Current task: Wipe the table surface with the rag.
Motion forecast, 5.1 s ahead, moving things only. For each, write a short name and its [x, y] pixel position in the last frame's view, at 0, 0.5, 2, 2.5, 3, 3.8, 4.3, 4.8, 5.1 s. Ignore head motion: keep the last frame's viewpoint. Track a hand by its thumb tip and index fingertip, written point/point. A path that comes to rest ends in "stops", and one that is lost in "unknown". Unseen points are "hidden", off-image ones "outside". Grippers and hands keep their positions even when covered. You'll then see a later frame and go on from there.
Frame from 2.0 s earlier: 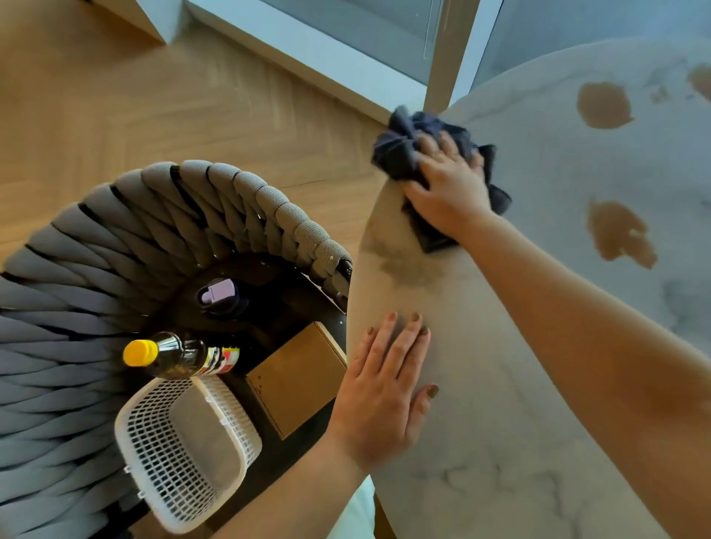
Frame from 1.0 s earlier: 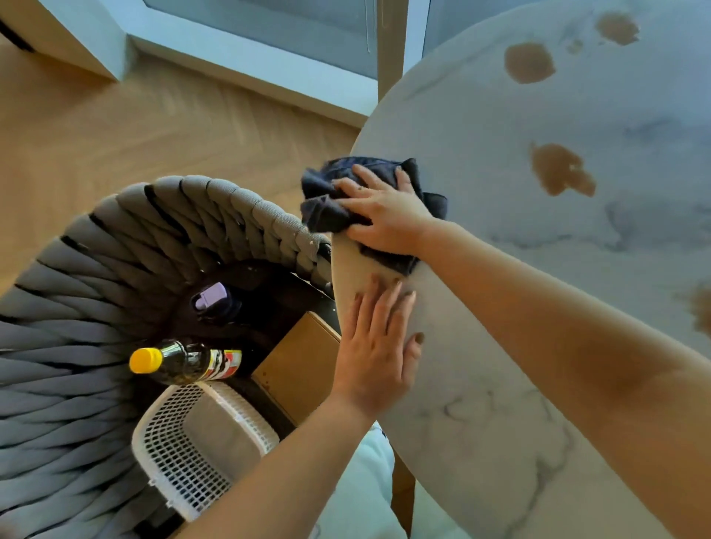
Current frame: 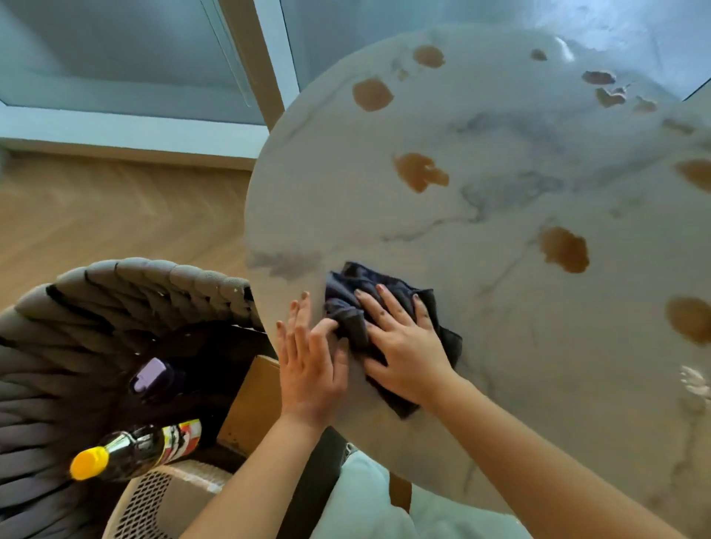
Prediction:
dark gray rag: [383, 328] [436, 373] [645, 446] [685, 420] outside [640, 376] [639, 381] [606, 363] [658, 267]
left hand: [343, 339]/[330, 314] [358, 320]/[343, 293] [512, 354]/[491, 313] [516, 352]/[488, 312] [516, 351]/[486, 312] [512, 349]/[486, 313] stops
right hand: [360, 354]/[351, 314] [419, 396]/[407, 350] [624, 462]/[619, 415] [666, 436]/[660, 390] [687, 399]/[692, 361] [611, 383]/[610, 336] [611, 390]/[600, 345] [584, 377]/[572, 331] [617, 258]/[633, 232]

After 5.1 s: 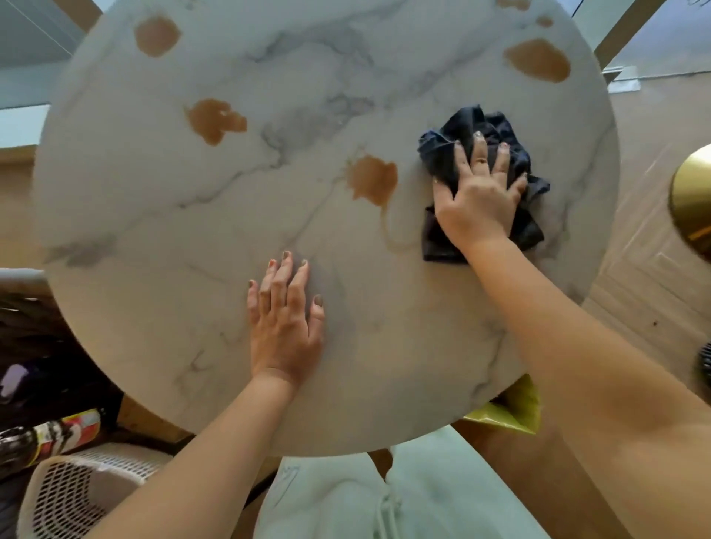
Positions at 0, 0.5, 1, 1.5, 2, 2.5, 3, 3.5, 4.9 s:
dark gray rag: [480, 181] [437, 164] [442, 168] [487, 189] [470, 237] [478, 302] [482, 297] [501, 207] [471, 65]
left hand: [314, 299]/[301, 263] [313, 298]/[300, 264] [313, 297]/[299, 263] [313, 298]/[300, 265] [314, 299]/[301, 263] [314, 301]/[301, 263] [313, 236]/[320, 198] [372, 148]/[363, 126] [376, 150]/[370, 121]
right hand: [435, 179]/[455, 145] [396, 165]/[408, 126] [405, 177]/[407, 139] [447, 196]/[458, 159] [434, 249]/[437, 206] [442, 302]/[457, 260] [446, 293]/[464, 254] [469, 209]/[475, 173] [442, 70]/[451, 29]

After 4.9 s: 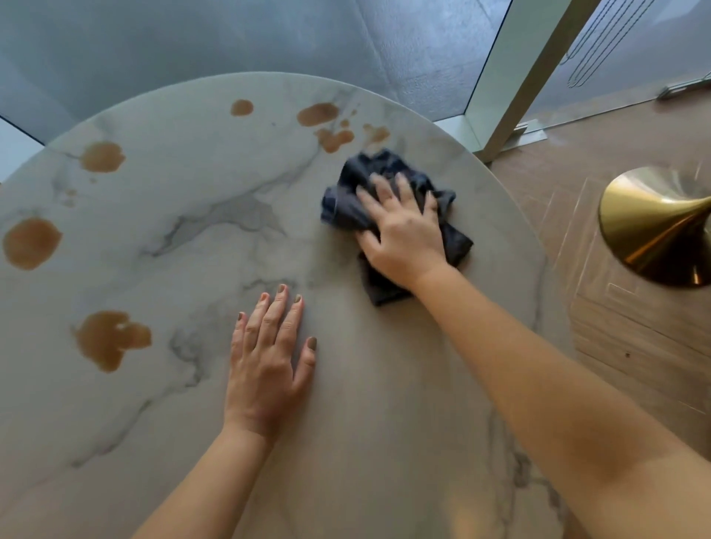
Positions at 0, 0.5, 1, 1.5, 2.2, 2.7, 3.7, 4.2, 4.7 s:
dark gray rag: [391, 220] [382, 194] [345, 183] [323, 167] [370, 186] [338, 192] [381, 217] [299, 312] [159, 383]
left hand: [308, 339]/[296, 300] [307, 338]/[295, 299] [307, 338]/[296, 298] [308, 338]/[297, 298] [308, 339]/[297, 300] [310, 337]/[297, 299] [307, 337]/[292, 300] [217, 405]/[217, 379] [17, 493]/[1, 452]
right hand: [363, 230]/[363, 187] [352, 201]/[347, 160] [318, 195]/[309, 157] [296, 178]/[283, 143] [346, 195]/[333, 161] [313, 198]/[296, 168] [355, 228]/[341, 191] [275, 337]/[258, 295] [132, 411]/[113, 368]

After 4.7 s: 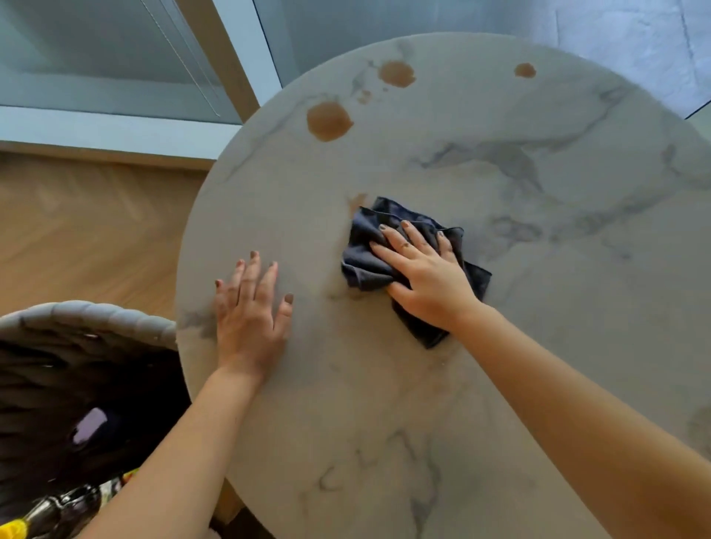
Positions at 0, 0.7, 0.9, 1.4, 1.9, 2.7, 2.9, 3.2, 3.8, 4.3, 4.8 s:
dark gray rag: [409, 264] [438, 230] [355, 222] [367, 244] [444, 319] [338, 262] [310, 208] [305, 211] [282, 169] [283, 149] [301, 127]
left hand: [288, 297]/[271, 266] [283, 298]/[271, 264] [282, 299]/[273, 266] [281, 297]/[272, 264] [277, 298]/[274, 263] [257, 277]/[254, 247] [292, 231]/[295, 205] [346, 201]/[301, 181] [314, 181]/[303, 141] [317, 164]/[312, 128] [335, 132]/[331, 101]
right hand: [385, 276]/[373, 239] [406, 230]/[409, 193] [328, 235]/[323, 197] [336, 257]/[335, 216] [406, 323]/[418, 282] [309, 266]/[314, 221] [290, 218]/[301, 175] [431, 191]/[433, 169] [420, 188]/[434, 159] [421, 187]/[435, 158] [440, 184]/[441, 159]

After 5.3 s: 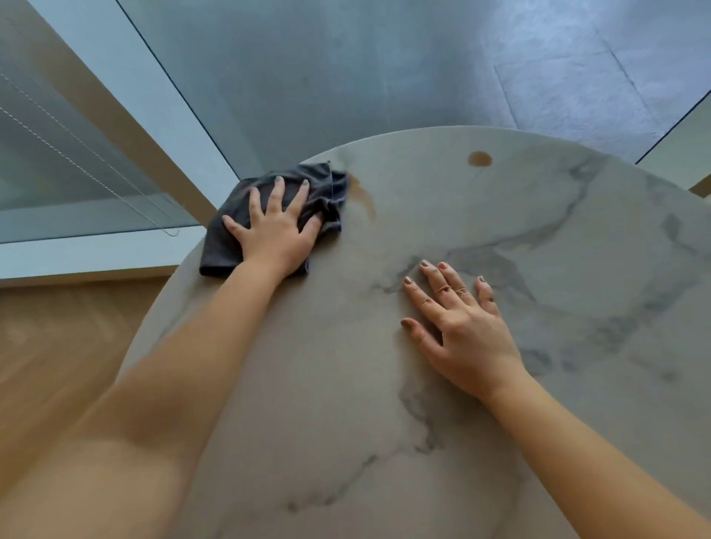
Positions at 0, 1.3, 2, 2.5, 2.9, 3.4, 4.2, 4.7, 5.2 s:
dark gray rag: [278, 218] [355, 221] [445, 188] [436, 183] [521, 196] [537, 263] [551, 283] [518, 402] outside
left hand: [318, 212]/[305, 181] [382, 230]/[384, 195] [467, 206]/[483, 176] [454, 194]/[463, 165] [538, 210]/[559, 182] [533, 290]/[562, 255] [308, 341]/[324, 328] [240, 456]/[257, 429] outside
right hand: [410, 317]/[410, 281] [427, 315]/[435, 284] [494, 291]/[502, 260] [509, 297]/[507, 270] [560, 302]/[542, 278] outside/[689, 279] [482, 277]/[529, 242] [462, 398]/[482, 343] outside

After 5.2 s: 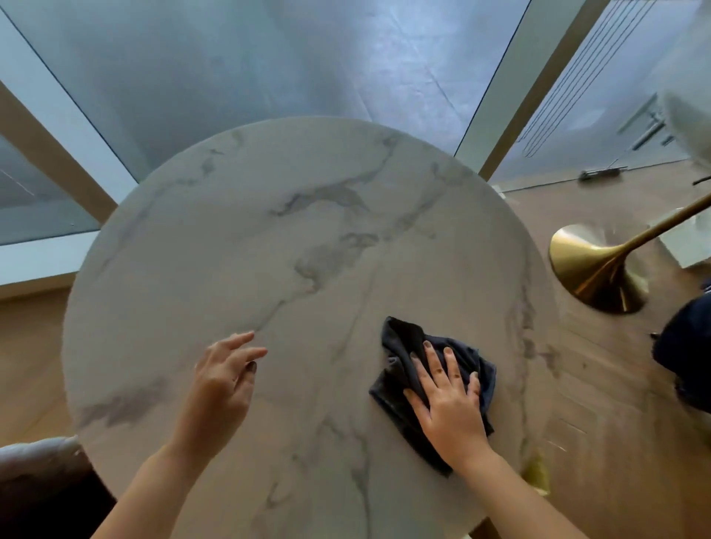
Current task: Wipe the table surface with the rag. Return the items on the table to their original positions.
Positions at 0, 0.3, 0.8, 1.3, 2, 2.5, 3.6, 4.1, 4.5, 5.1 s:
dark gray rag: [430, 387] [449, 430] outside outside outside outside outside hidden hidden hidden
sauce bottle with yellow cap: hidden outside outside outside outside outside outside [337, 224] [407, 168] [411, 163]
left hand: [252, 365]/[263, 352] [296, 450]/[305, 432] outside outside outside outside unknown
right hand: [408, 381]/[413, 363] [426, 426]/[422, 410] outside outside outside outside unknown

